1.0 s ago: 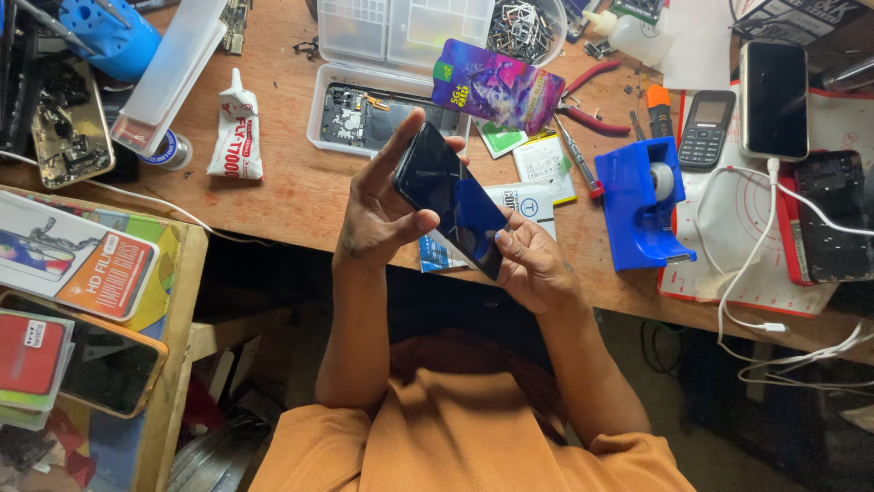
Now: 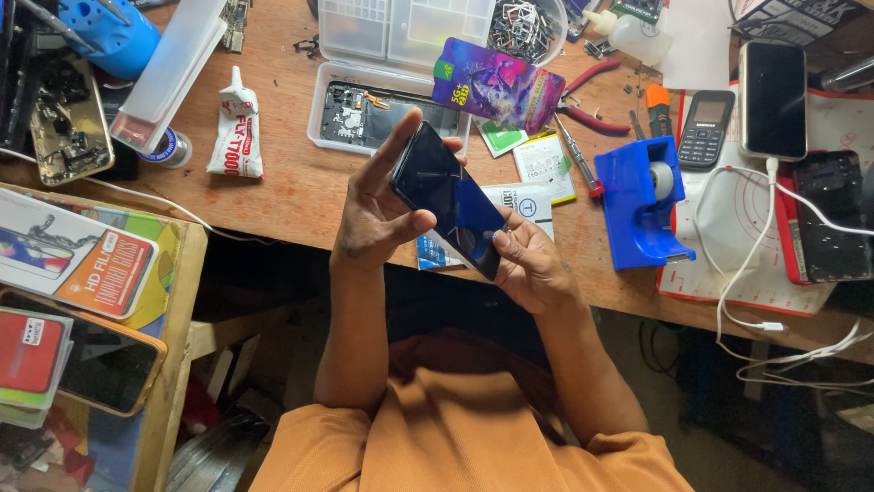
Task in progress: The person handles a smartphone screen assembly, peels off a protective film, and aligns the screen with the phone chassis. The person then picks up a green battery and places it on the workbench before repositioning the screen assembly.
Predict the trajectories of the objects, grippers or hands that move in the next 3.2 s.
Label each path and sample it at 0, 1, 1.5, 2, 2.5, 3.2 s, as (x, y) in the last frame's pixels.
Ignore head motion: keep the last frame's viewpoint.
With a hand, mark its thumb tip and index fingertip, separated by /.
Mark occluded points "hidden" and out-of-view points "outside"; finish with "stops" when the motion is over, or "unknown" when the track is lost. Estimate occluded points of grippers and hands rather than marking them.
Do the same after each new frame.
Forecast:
black smartphone screen assembly: (452, 201) (469, 184) (469, 187) (468, 196) (473, 190) (477, 187)
left hand: (432, 224)/(418, 116) (394, 163)/(403, 159) (402, 167)/(405, 170) (401, 163)/(403, 175) (420, 165)/(417, 148) (453, 195)/(424, 143)
right hand: (500, 232)/(476, 208) (510, 229)/(523, 197) (509, 232)/(520, 203) (513, 237)/(517, 210) (517, 232)/(515, 207) (515, 239)/(524, 209)

